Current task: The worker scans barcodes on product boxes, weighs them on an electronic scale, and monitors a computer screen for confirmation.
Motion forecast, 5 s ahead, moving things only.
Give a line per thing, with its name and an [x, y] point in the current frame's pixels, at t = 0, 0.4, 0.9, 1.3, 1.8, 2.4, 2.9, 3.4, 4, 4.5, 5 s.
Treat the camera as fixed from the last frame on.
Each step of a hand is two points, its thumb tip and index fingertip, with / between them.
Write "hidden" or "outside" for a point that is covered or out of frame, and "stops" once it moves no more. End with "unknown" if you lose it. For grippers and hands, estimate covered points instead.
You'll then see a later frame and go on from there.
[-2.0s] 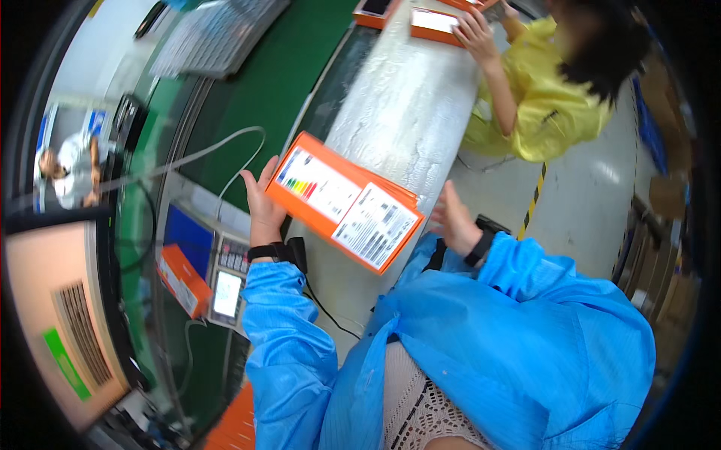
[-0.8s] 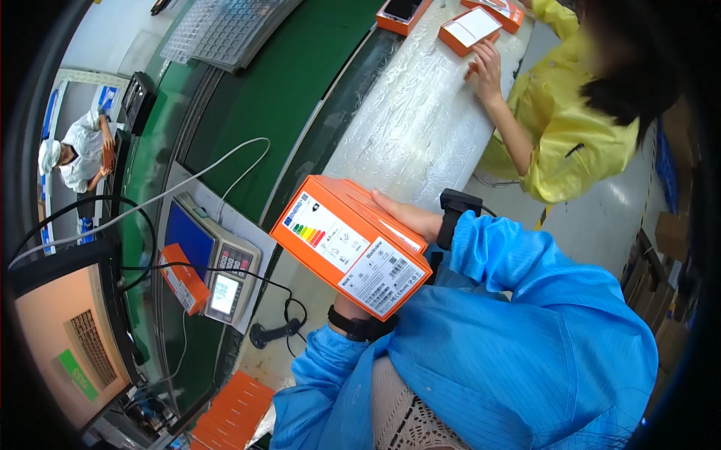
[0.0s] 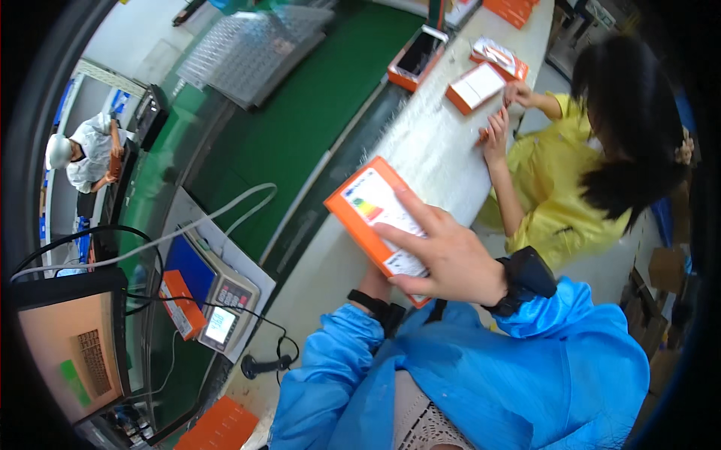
stack of orange product boxes: [381, 225] [432, 167] stops
handheld barcode scanner: [264, 366] [264, 366] [264, 366] [264, 366] [267, 351] [236, 372] [199, 359] [199, 348] [200, 349] [201, 351] [254, 365]
left hand: [368, 214]/[411, 202] [390, 179]/[425, 175] [341, 323]/[350, 317] [315, 383]/[323, 377] [260, 427]/[265, 422] outside outside outside outside outside outside
right hand: [406, 276]/[385, 230] [453, 205]/[435, 158] [433, 195]/[423, 163] [288, 372]/[274, 354] [282, 357]/[277, 342] [251, 387]/[252, 368] [206, 366]/[208, 348] [208, 355]/[212, 340] [211, 357]/[216, 343] [214, 359]/[217, 344] [267, 369]/[266, 353]

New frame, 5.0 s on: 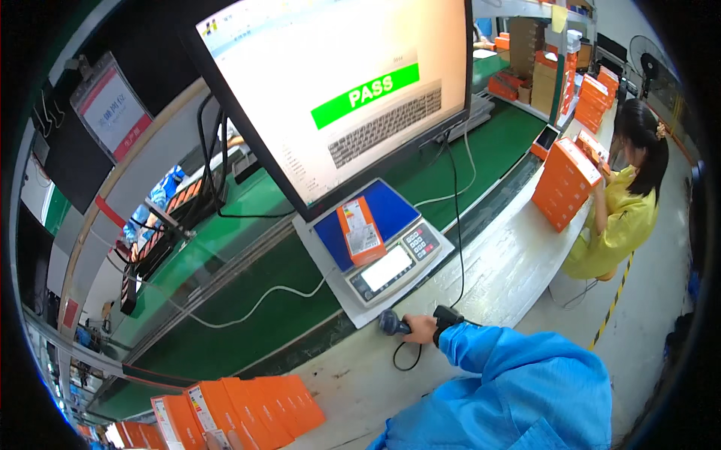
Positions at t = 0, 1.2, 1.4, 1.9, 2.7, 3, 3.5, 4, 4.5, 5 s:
handheld barcode scanner: [395, 325] [411, 322] [411, 322] [411, 322] [411, 322] [399, 332] [395, 322] [372, 263] [375, 265] [375, 269]
orange product box with white labels: [360, 229] [514, 226] [512, 250] stops
orange product box with white labels: [211, 414] [195, 421] [192, 423] [252, 355] [352, 236] stops
left hand: [232, 435]/[206, 436] [235, 417]/[194, 406] [230, 418]/[188, 409] [277, 375]/[226, 373] [356, 240]/[323, 242] [329, 315]/[299, 307] [257, 432]/[237, 430] [250, 438]/[228, 437] [257, 439]/[232, 437] [257, 436]/[230, 435]
right hand: [401, 339]/[404, 323] [519, 262]/[529, 223] [520, 271]/[522, 242] [509, 248]/[511, 220] [455, 299]/[447, 281] [419, 356]/[409, 332] [407, 336]/[401, 319] [372, 281]/[375, 270] [374, 279]/[377, 270] [375, 290]/[382, 281]

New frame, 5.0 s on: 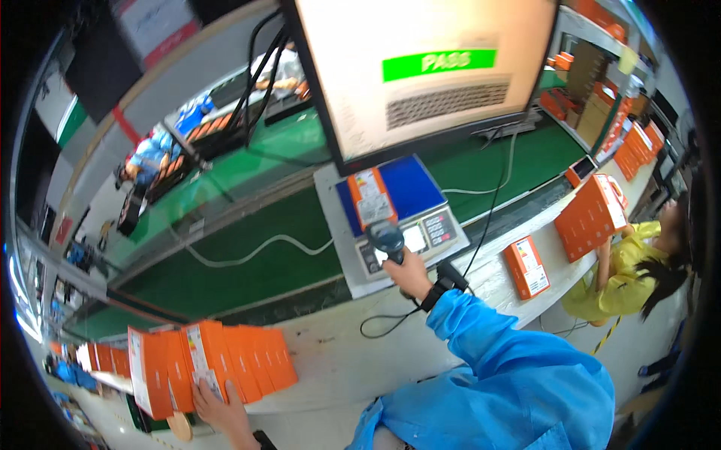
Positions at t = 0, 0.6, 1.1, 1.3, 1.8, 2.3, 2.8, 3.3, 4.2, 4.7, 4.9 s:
handheld barcode scanner: [390, 244] [403, 309] [403, 309] [403, 309] [403, 309] [403, 309] [388, 307] [392, 247] [397, 240] [396, 244] [392, 243]
orange product box with white labels: [372, 199] [372, 199] [369, 213] [416, 261] [532, 257] stops
orange product box with white labels: [205, 363] [205, 363] [212, 358] [232, 339] [362, 210] [372, 199] stops
left hand: [226, 386]/[199, 380] [227, 385]/[195, 373] [230, 381]/[193, 364] [243, 361]/[206, 343] [370, 219]/[340, 208] [390, 204]/[354, 196] [322, 293]/[296, 280] [237, 377]/[215, 373] [243, 377]/[218, 372] stops
right hand: [383, 265]/[392, 258] [383, 273]/[398, 254] [371, 247]/[382, 208] [430, 299]/[435, 258] [534, 287]/[544, 257] [522, 286]/[533, 259] [396, 327]/[396, 308] [388, 270]/[395, 255] [393, 258]/[397, 253] [392, 263]/[398, 255] [388, 265]/[397, 254]

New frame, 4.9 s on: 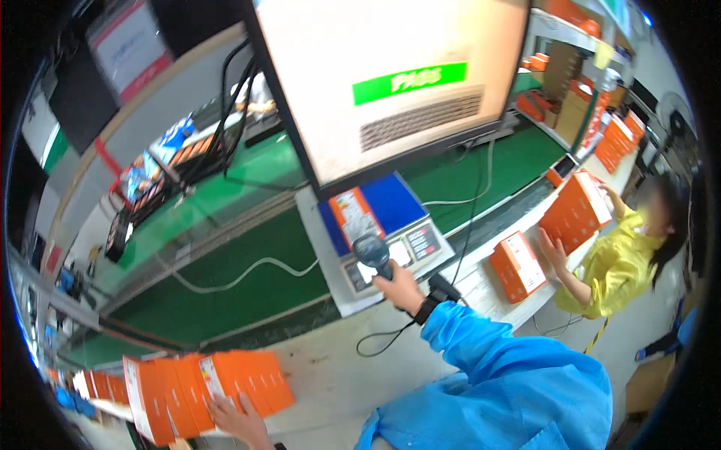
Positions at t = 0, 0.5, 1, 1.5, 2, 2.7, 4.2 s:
handheld barcode scanner: [376, 258] [367, 286] [389, 324] [389, 324] [389, 324] [389, 324] [378, 247]
orange product box with white labels: [356, 217] [356, 217] [356, 217] [363, 236] [501, 274] [526, 244] [520, 259]
orange product box with white labels: [219, 386] [219, 386] [219, 386] [230, 387] [336, 236] [353, 215] [353, 215]
left hand: [240, 397]/[214, 396] [242, 395]/[216, 391] [250, 397]/[223, 392] [255, 390]/[218, 385] [349, 246]/[312, 238] [338, 239]/[306, 231] [257, 391]/[234, 391]
right hand: [374, 279]/[383, 267] [368, 307]/[377, 289] [375, 287]/[382, 263] [374, 263]/[379, 229] [511, 313]/[523, 270] [509, 275]/[519, 248] [377, 263]/[382, 258]

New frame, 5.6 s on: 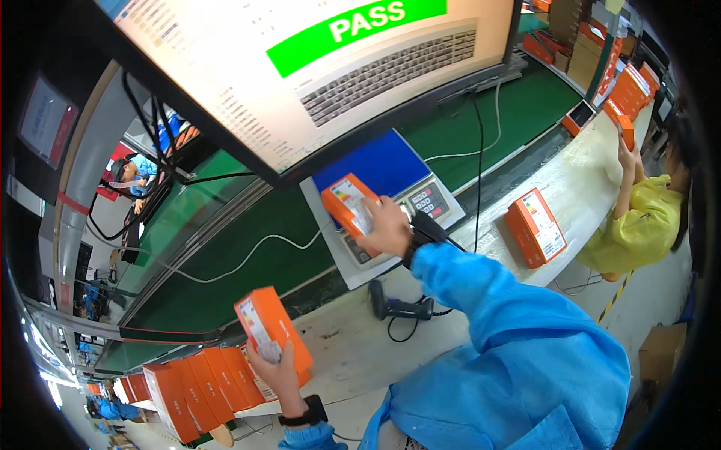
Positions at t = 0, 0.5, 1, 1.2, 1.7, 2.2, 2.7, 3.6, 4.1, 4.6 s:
handheld barcode scanner: [397, 305] [397, 305] [397, 305] [397, 305] [378, 297] [364, 234] [367, 233] [371, 234] [370, 236] [369, 256]
orange product box with white labels: [353, 207] [549, 208] [541, 218] [545, 223] stops
orange product box with white labels: [265, 326] [339, 183] [349, 188] stops
left hand: [286, 343]/[252, 337] [353, 189]/[315, 192] [347, 196]/[316, 197] [306, 267]/[279, 265] [288, 382]/[264, 382] [291, 377]/[267, 380] [290, 376]/[267, 380] stops
right hand: [365, 242]/[368, 200] [549, 249]/[567, 208] [536, 246]/[552, 210] [458, 288]/[456, 266] [394, 314]/[390, 291] [364, 249]/[373, 237] [367, 248]/[377, 241] [369, 250]/[379, 245] [367, 253]/[377, 246] [371, 273]/[380, 262]

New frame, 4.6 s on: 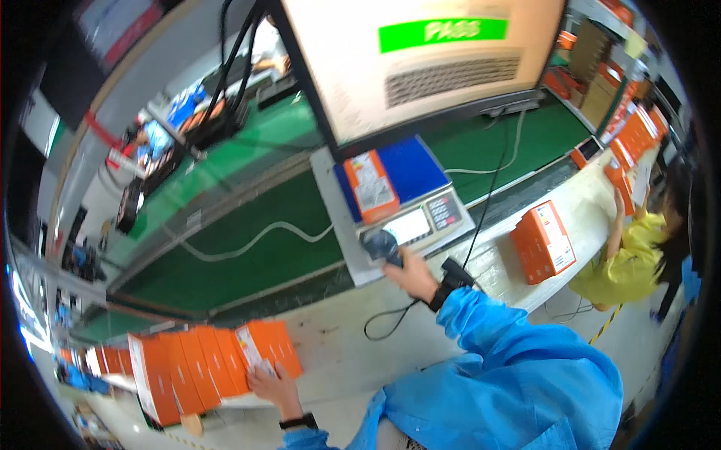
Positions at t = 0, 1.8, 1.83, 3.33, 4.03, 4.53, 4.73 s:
handheld barcode scanner: [385, 249] [402, 296] [402, 296] [388, 223] [389, 226] [397, 288] [406, 290]
orange product box with white labels: [371, 186] [556, 224] [556, 223] [559, 229] stops
orange product box with white labels: [256, 351] [371, 176] [372, 177] [370, 183] stops
left hand: [276, 366]/[253, 366] [386, 182]/[346, 178] [386, 181]/[347, 178] [292, 369]/[265, 373] [289, 365]/[265, 367] [298, 360]/[274, 359] [295, 366]/[259, 361]
right hand: [384, 267]/[393, 258] [558, 263]/[568, 225] [557, 262]/[569, 225] [386, 245]/[389, 232] [386, 250]/[393, 240] [398, 305]/[404, 285] [382, 253]/[401, 226]

